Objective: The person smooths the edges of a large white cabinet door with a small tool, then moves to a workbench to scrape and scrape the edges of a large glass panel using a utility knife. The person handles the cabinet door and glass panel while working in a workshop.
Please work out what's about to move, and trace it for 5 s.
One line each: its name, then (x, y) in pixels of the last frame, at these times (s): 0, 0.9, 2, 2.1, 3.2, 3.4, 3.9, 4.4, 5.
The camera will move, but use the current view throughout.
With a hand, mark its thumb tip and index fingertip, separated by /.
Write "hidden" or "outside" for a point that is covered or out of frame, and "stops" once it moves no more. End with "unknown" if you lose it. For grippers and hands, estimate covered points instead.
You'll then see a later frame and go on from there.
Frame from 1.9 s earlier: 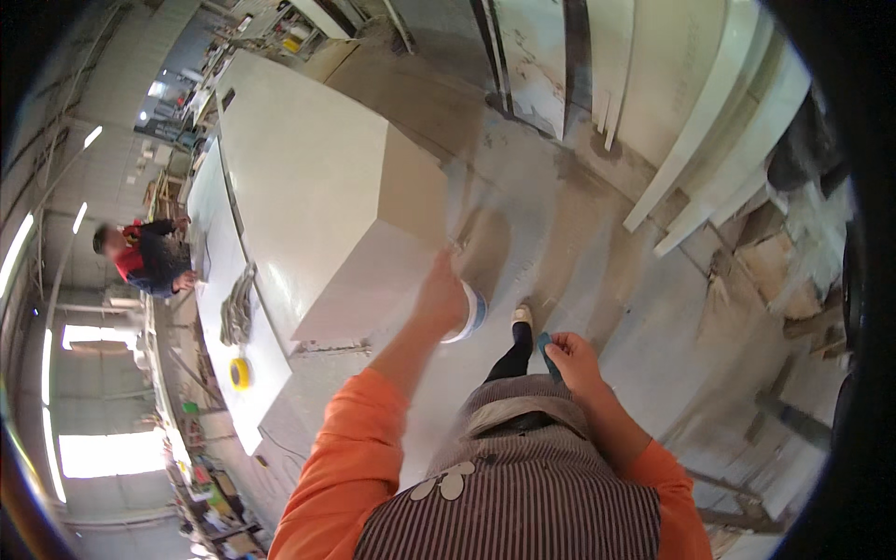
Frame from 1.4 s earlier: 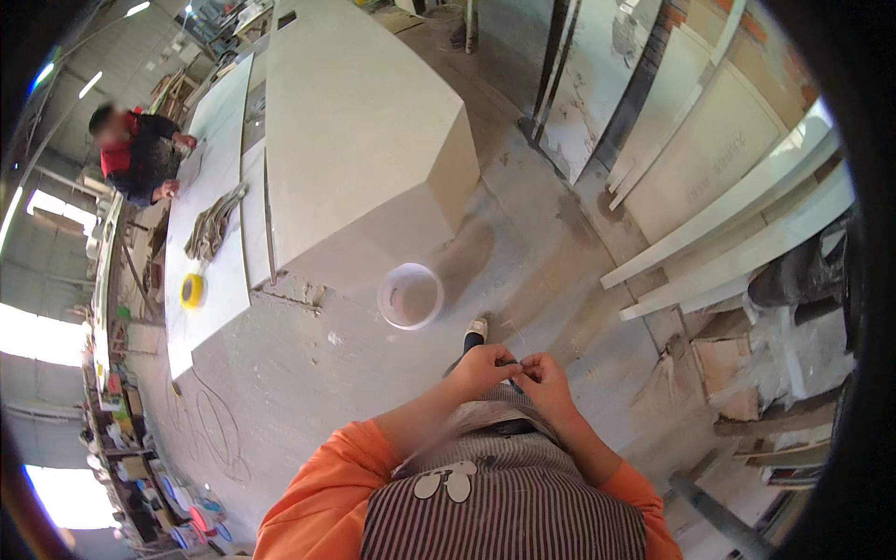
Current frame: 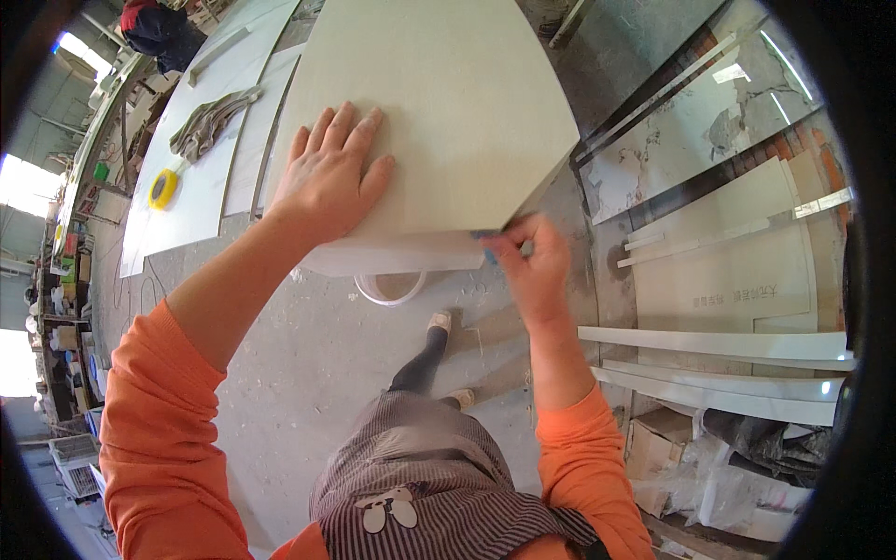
small blue sandpaper piece: (489, 241) (486, 262) (474, 249) (476, 250) (471, 247) (474, 251) (443, 272) (482, 280) (469, 254)
left hand: (382, 159)/(366, 111) (375, 163)/(361, 112) (353, 148)/(352, 104) (354, 147)/(354, 102) (367, 157)/(375, 107) unknown
right hand: (488, 244)/(510, 252) (465, 265)/(489, 272) (459, 261)/(482, 256) (457, 262)/(483, 255) (466, 265)/(479, 258) (463, 264)/(470, 260) (450, 278)/(472, 258) (494, 283)/(504, 278) (452, 269)/(480, 253)

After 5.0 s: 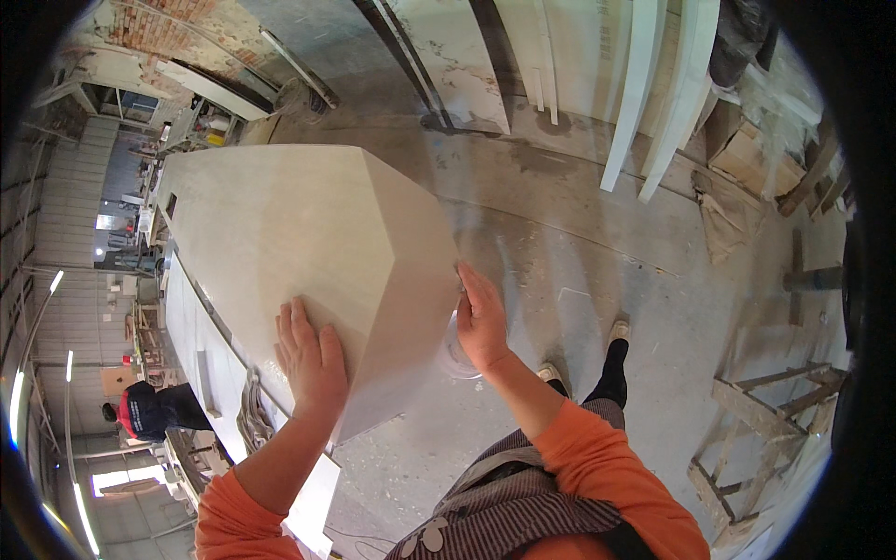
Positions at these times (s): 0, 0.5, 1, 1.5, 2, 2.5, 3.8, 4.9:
small blue sandpaper piece: (459, 277) (430, 274) (461, 278) (417, 272) (380, 253) (404, 268) (487, 234) (535, 246)
right hand: (467, 298)/(462, 268) (445, 311)/(429, 263) (456, 309)/(446, 264) (432, 315)/(416, 274) (415, 319)/(399, 273) (426, 316)/(416, 276) (501, 236)/(497, 224) (537, 257)/(519, 247)

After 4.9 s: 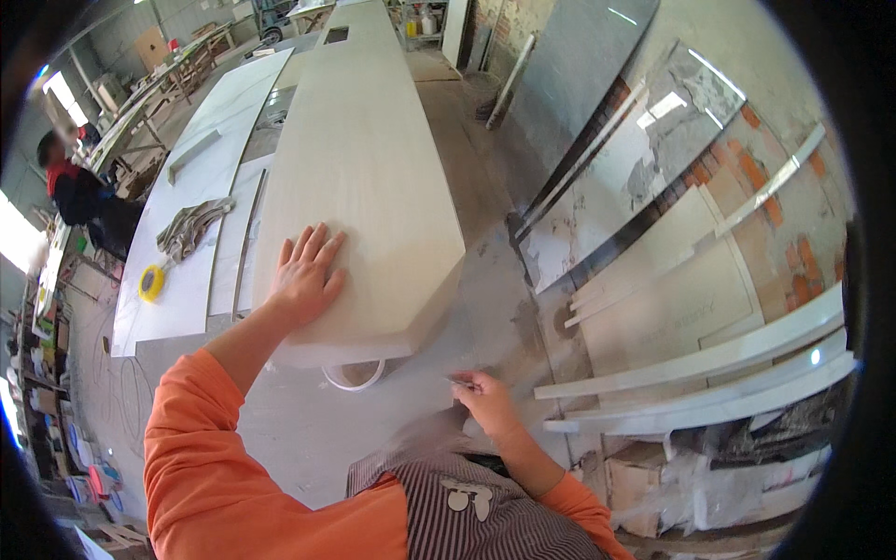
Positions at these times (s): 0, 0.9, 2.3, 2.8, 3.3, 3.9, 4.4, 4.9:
small blue sandpaper piece: (461, 382) (499, 285) (448, 167) (457, 167) (469, 178) hidden hidden hidden
left hand: (338, 271)/(336, 233) (408, 152)/(387, 134) (423, 159)/(385, 139) (420, 161)/(378, 148) (446, 254)/(381, 261) (434, 249)/(376, 252) (413, 140)/(379, 125) (401, 91)/(390, 75)
right hand: (454, 389)/(453, 371) (500, 283)/(501, 286) (448, 172)/(417, 151) (446, 161)/(429, 163) (457, 172)/(449, 179) (464, 174)/(459, 185) (460, 148)/(455, 156) (444, 113)/(441, 122)

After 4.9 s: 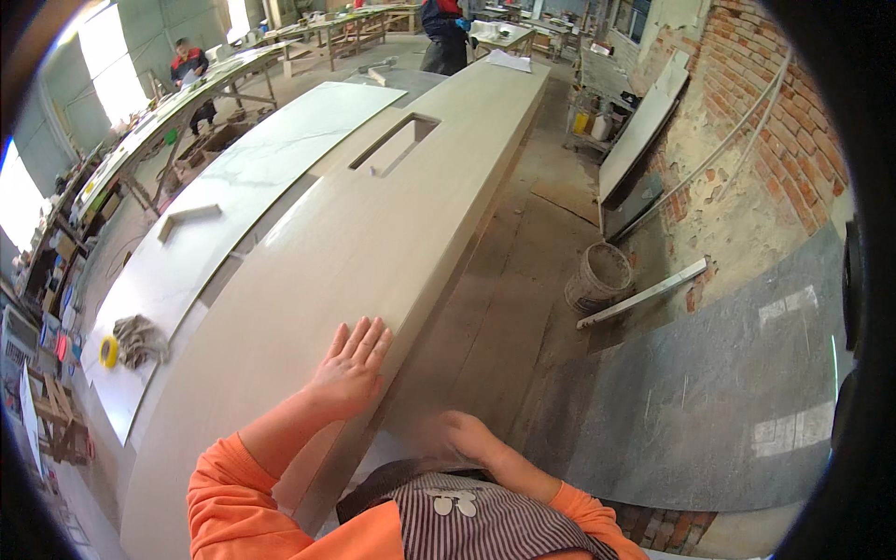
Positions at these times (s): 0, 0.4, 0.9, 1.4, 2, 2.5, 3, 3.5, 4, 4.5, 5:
small blue sandpaper piece: hidden (510, 402) (568, 308) (582, 261) (572, 213) (557, 191) (543, 190) (537, 181) (508, 144) (483, 133) (485, 130)
beige stone-faced drawer: (441, 280) (441, 280) (441, 280) (441, 280) (441, 280) (441, 280) (441, 280) (441, 280) (455, 234) (449, 242) (459, 249)
left hand: (377, 377)/(384, 330) (435, 270)/(438, 231) (475, 188)/(462, 164) (498, 151)/(477, 134) (502, 168)/(492, 148) (501, 211)/(493, 214) (456, 211)/(470, 213) (460, 210)/(475, 210) (460, 223)/(460, 236) (455, 243)/(447, 239) (465, 250)/(456, 245)
right hand: (437, 427)/(430, 426) (505, 380)/(498, 381) (565, 297)/(561, 296) (579, 251)/(574, 252) (567, 204)/(562, 206) (548, 186)/(544, 189) (537, 187)/(532, 191) (522, 179)/(521, 185) (495, 142)/(498, 145) (466, 126)/(468, 129) (467, 122)/(470, 126)

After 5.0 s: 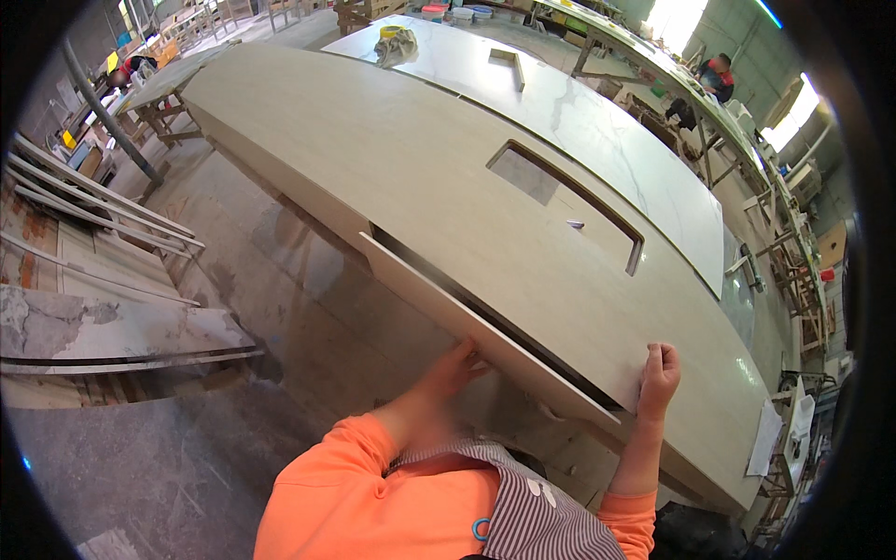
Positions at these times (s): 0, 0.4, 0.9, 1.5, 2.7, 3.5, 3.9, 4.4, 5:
small blue sandpaper piece: (644, 378) (646, 383) (646, 384) (646, 390) (639, 401) hidden hidden hidden hidden
beige stone-faced drawer: (476, 337) (475, 331) (484, 327) (498, 338) (498, 338) (498, 338) hidden hidden hidden
left hand: (468, 339)/(484, 336) (469, 336)/(481, 345) (485, 313)/(500, 330) (406, 267)/(382, 249) (474, 380)/(479, 375) (610, 411)/(647, 379) (675, 447)/(700, 426) (701, 461)/(719, 437) (716, 483)/(732, 480)
right hand: (655, 345)/(650, 350) (664, 348)/(657, 350) (665, 351)/(659, 354) (667, 353)/(661, 354) (665, 369)/(658, 370) (528, 521)/(522, 520) (538, 552)/(530, 549) outside/(534, 558) outside

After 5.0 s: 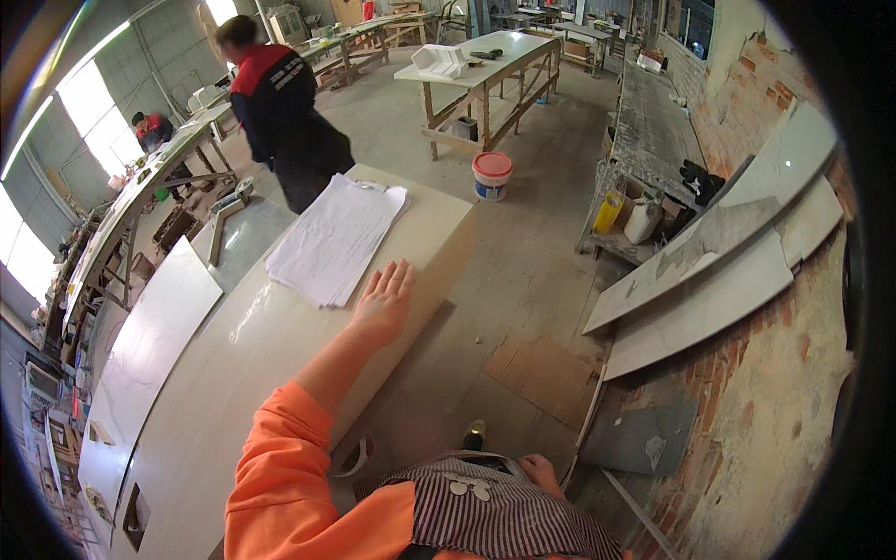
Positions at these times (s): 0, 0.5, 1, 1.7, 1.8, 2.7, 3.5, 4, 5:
left hand: (405, 306)/(409, 268) (461, 231)/(437, 204) (456, 243)/(427, 219) (456, 237)/(412, 211) (443, 230)/(409, 207) (405, 235)/(386, 240) (427, 178)/(422, 182) (383, 155)/(379, 159) (336, 121)/(341, 122)
right hand: (520, 461)/(522, 464) (542, 394)/(543, 397) (569, 316)/(568, 323) (555, 286)/(557, 291) (553, 274)/(555, 280) (464, 216)/(465, 218) (429, 160)/(417, 172) (381, 141)/(373, 151) (331, 110)/(328, 117)

